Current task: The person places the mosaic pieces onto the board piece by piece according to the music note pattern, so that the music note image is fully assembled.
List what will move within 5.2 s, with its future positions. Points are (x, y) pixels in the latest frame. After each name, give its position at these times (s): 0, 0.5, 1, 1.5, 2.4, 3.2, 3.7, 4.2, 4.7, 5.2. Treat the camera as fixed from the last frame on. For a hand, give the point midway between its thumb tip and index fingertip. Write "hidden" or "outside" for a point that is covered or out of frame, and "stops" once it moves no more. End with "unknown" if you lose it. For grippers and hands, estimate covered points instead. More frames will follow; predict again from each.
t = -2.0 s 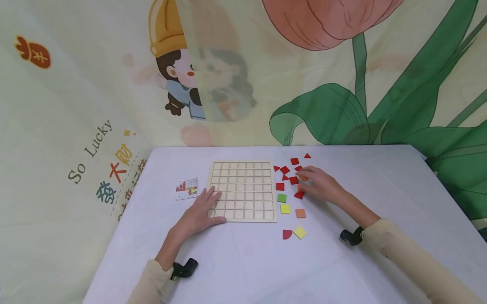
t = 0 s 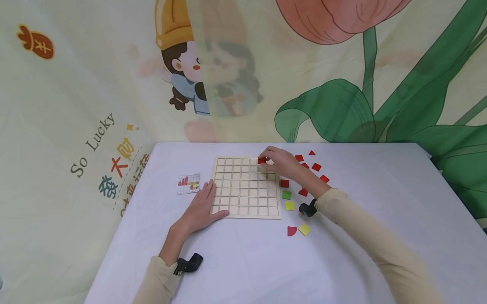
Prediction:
red square tile: (262, 160) (252, 157) (246, 161) stops
red square tile: (299, 158) (299, 158) (299, 158) (299, 158) (299, 158) (298, 158) (299, 157) (278, 156) (253, 162) (246, 168)
right hand: (259, 164) (249, 161) (243, 164) (242, 167) (286, 193) (298, 161) (298, 160) (275, 159) (251, 164) (244, 171)

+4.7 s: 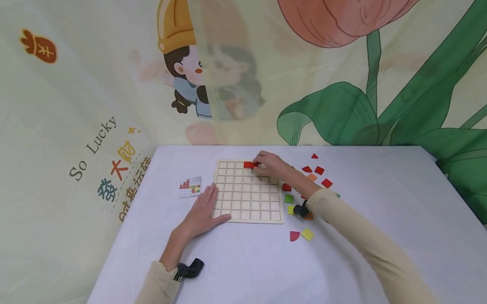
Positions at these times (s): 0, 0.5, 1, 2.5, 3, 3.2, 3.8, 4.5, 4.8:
red square tile: (256, 165) (249, 171) stops
red square tile: (292, 170) (292, 170) (292, 170) (292, 170) (292, 170) (292, 170) (288, 159) (256, 170) (256, 170)
right hand: (253, 167) (246, 174) (245, 175) (298, 174) (290, 172) (289, 173) (287, 164) (255, 173) (255, 173)

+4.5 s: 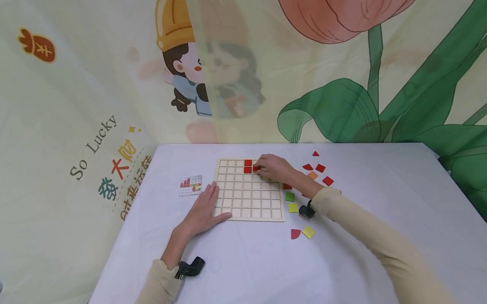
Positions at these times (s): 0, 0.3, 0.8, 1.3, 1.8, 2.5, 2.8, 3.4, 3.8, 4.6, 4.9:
red square tile: (320, 168) (320, 168) (320, 168) (320, 168) (320, 168) (320, 168) (320, 167) (316, 160) (271, 163) (248, 177) (247, 177)
right hand: (255, 171) (255, 172) (254, 173) (265, 179) (283, 197) (318, 174) (320, 168) (315, 164) (271, 168) (246, 180) (246, 181)

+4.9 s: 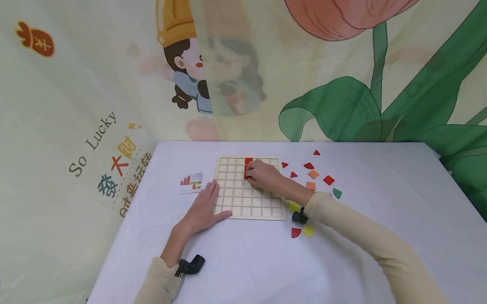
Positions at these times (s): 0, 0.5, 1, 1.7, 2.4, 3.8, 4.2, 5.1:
red square tile: (329, 180) (329, 180) (329, 180) (329, 180) (327, 183) (256, 177) stops
right hand: (246, 179) (274, 209) (293, 216) (325, 185) (327, 187) (255, 179) (254, 179) (285, 202)

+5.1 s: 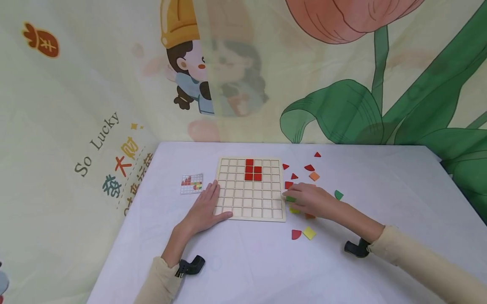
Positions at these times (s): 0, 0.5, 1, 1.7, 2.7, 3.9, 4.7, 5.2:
red square tile: (288, 185) (288, 185) (288, 185) (290, 183) (266, 177) stops
right hand: (286, 203) (309, 210) (296, 195) (288, 187) (264, 181) (290, 186) (307, 194) (293, 178)

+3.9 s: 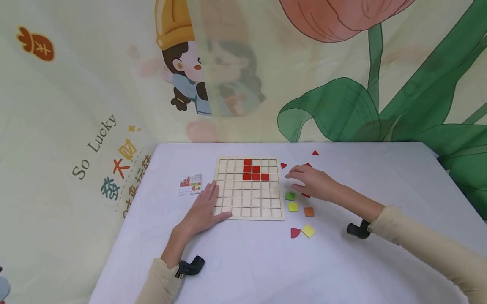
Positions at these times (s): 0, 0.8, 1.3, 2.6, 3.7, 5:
small red triangle tile: (292, 175) (292, 175) (292, 174) (273, 176) stops
small red triangle tile: (284, 165) (284, 165) (284, 165) hidden (285, 165) (268, 167)
right hand: (288, 185) (305, 193) (291, 177) (271, 180) (283, 167) (264, 171)

